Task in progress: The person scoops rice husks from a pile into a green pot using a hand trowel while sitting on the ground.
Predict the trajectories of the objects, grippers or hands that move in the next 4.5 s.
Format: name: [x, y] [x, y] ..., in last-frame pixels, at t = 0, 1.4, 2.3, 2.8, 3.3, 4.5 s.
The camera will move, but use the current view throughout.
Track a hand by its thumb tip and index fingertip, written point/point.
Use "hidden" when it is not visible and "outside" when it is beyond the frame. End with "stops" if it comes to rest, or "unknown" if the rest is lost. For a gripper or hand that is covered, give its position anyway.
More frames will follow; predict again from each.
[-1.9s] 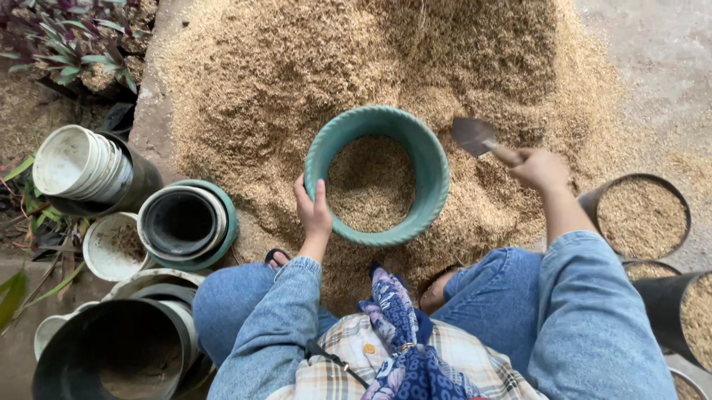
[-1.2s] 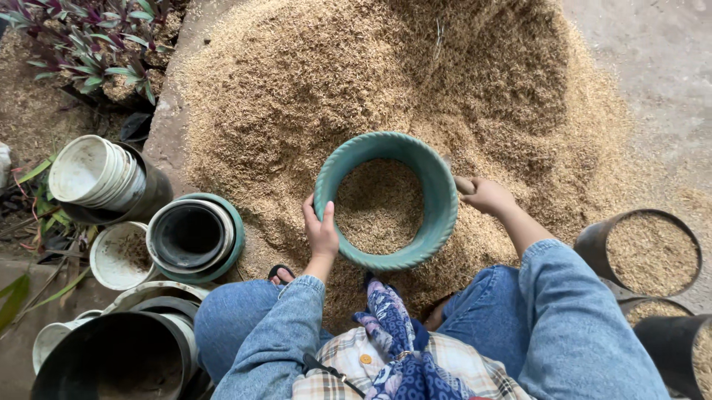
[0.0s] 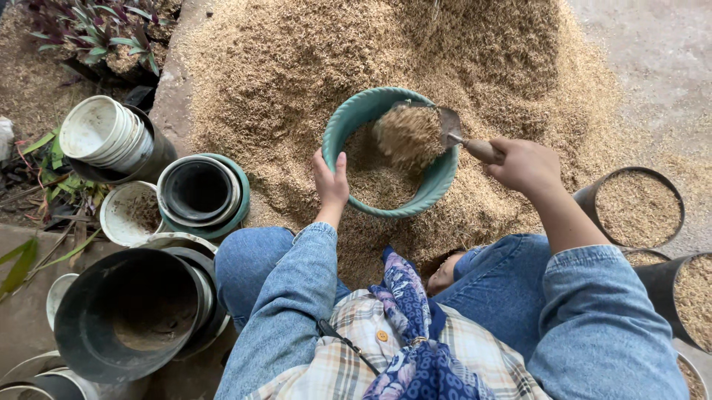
metal hand trowel with wooden handle: [454, 137] [524, 149] [472, 127] [471, 124] [443, 120] [526, 127]
left hand: [344, 154]/[326, 148] [335, 156]/[324, 150] stops
right hand: [485, 171]/[487, 146] [521, 148]/[554, 172] [488, 153]/[493, 142] [503, 160]/[504, 145] [480, 157]/[479, 126] [542, 156]/[557, 147]

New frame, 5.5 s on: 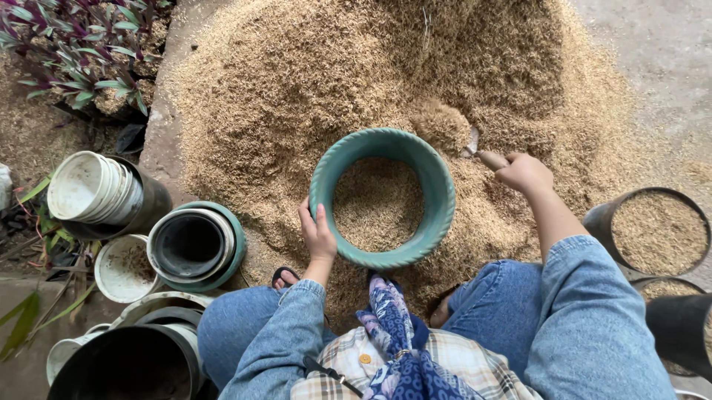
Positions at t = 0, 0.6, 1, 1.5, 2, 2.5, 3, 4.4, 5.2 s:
metal hand trowel with wooden handle: [472, 149] [454, 181] [440, 168] [431, 183] [517, 147] [560, 152] [499, 138] [475, 176] [410, 186]
left hand: [318, 205]/[311, 196] [319, 205]/[309, 194] [333, 207]/[315, 194] [332, 205]/[316, 192] [319, 202]/[312, 192] [315, 210]/[309, 200] [312, 212]/[308, 202] [320, 203]/[312, 193] [330, 204]/[311, 192]
right hand: [495, 177]/[498, 168] [494, 217]/[491, 198] [479, 203]/[483, 182] [465, 207]/[459, 187] [548, 189]/[552, 175] [563, 173]/[565, 170] [513, 158]/[528, 176] [526, 214]/[515, 186] [455, 201]/[442, 188]

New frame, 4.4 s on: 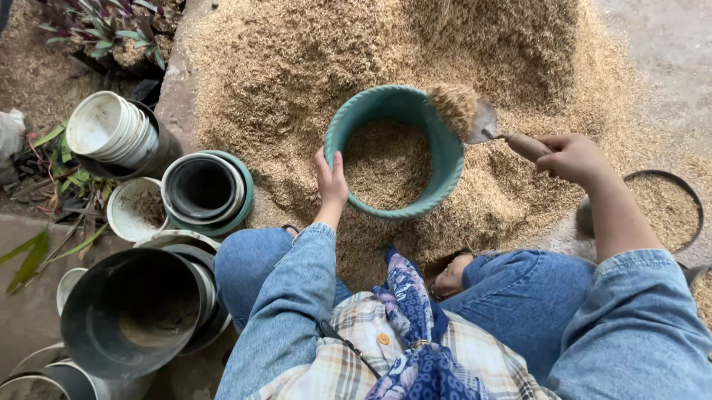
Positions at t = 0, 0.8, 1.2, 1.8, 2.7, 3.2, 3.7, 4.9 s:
metal hand trowel with wooden handle: [489, 132] [425, 140] [439, 141] [539, 146] [497, 122] [526, 117] [482, 143] [462, 130]
right hand: [537, 169]/[527, 144] [468, 157]/[456, 144] [470, 157]/[470, 149] [542, 150]/[575, 172] [515, 145]/[516, 139] [542, 139]/[540, 135] [501, 164]/[505, 154] [497, 161]/[500, 133]

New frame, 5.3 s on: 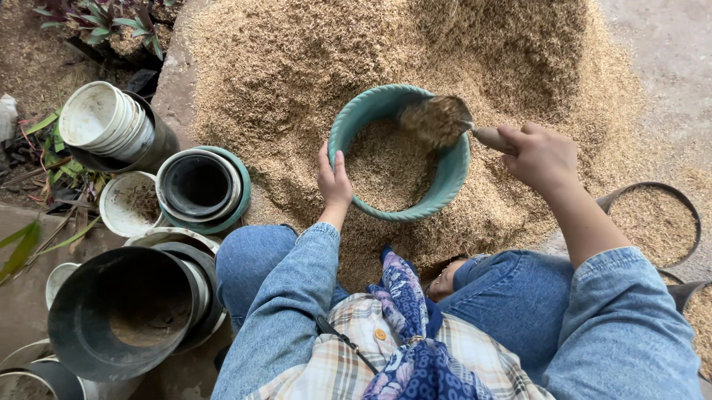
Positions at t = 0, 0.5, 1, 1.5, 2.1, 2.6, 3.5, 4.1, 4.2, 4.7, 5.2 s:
metal hand trowel with wooden handle: [463, 124] [443, 165] [443, 138] [517, 128] [487, 124] [502, 122] [443, 171] [547, 123] [544, 139] [487, 138] [501, 132]
right hand: [504, 160]/[499, 128] [500, 174]/[483, 163] [487, 163]/[475, 143] [540, 159]/[546, 151] [508, 153]/[513, 147] [540, 164]/[538, 148] [474, 178]/[480, 173] [575, 159]/[584, 155] [555, 153]/[573, 175] [517, 166]/[519, 155] [538, 173]/[537, 165]

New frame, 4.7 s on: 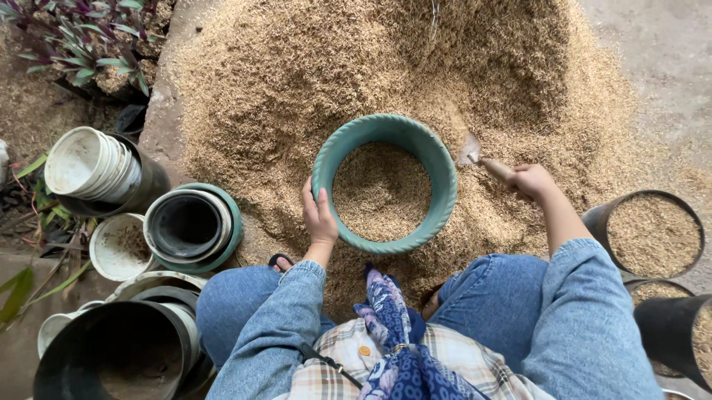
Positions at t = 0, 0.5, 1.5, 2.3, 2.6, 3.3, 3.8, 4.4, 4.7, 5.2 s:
metal hand trowel with wooden handle: [475, 157] [486, 158] [508, 139] [460, 159] [481, 155] [451, 163] [419, 172] [509, 143] [469, 156] [457, 156]
left hand: [318, 191]/[311, 177] [320, 187]/[313, 178] [316, 191]/[311, 182] [315, 194]/[312, 185] [317, 190]/[313, 182] [354, 258]/[309, 192] [349, 243]/[305, 183] [321, 194]/[310, 184] [319, 188]/[311, 178] [312, 195]/[310, 183]
right hand: [508, 184]/[509, 172] [526, 198]/[524, 189] [525, 187]/[538, 190] [470, 186]/[477, 173] [501, 189]/[510, 171] [478, 205]/[485, 176] [457, 204]/[451, 184] [529, 191]/[538, 193] [479, 189]/[485, 179] [471, 191]/[476, 175]

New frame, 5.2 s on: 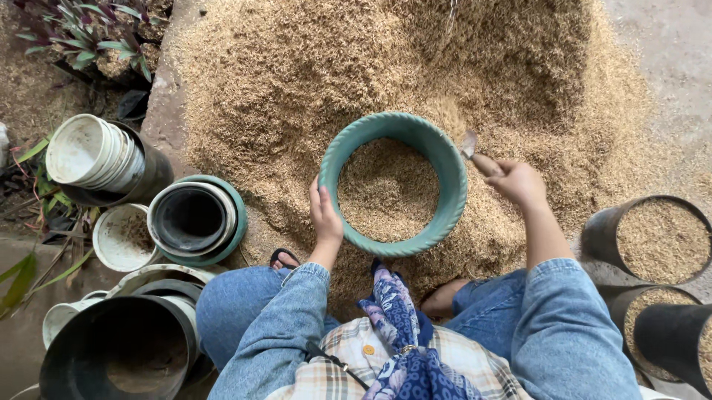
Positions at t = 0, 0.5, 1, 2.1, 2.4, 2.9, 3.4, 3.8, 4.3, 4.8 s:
metal hand trowel with wooden handle: [469, 151] [493, 152] [458, 163] [513, 175] [474, 161] [483, 142] [458, 176] [485, 136] [476, 182] [474, 148]
left hand: [320, 188]/[317, 175] [313, 184]/[316, 170] [317, 184]/[319, 168] [323, 180]/[320, 170] [322, 185]/[320, 172] [333, 179]/[320, 170] [331, 178]/[320, 167] [328, 177]/[319, 166] [328, 182]/[320, 172] [329, 183]/[321, 173]
right hand: [482, 188]/[488, 172] [527, 199]/[529, 175] [485, 209]/[490, 178] [517, 194]/[530, 199] [485, 189]/[488, 184] [494, 183]/[503, 164] [500, 221]/[502, 188] [518, 198]/[528, 163] [492, 207]/[496, 200] [488, 188]/[492, 168]

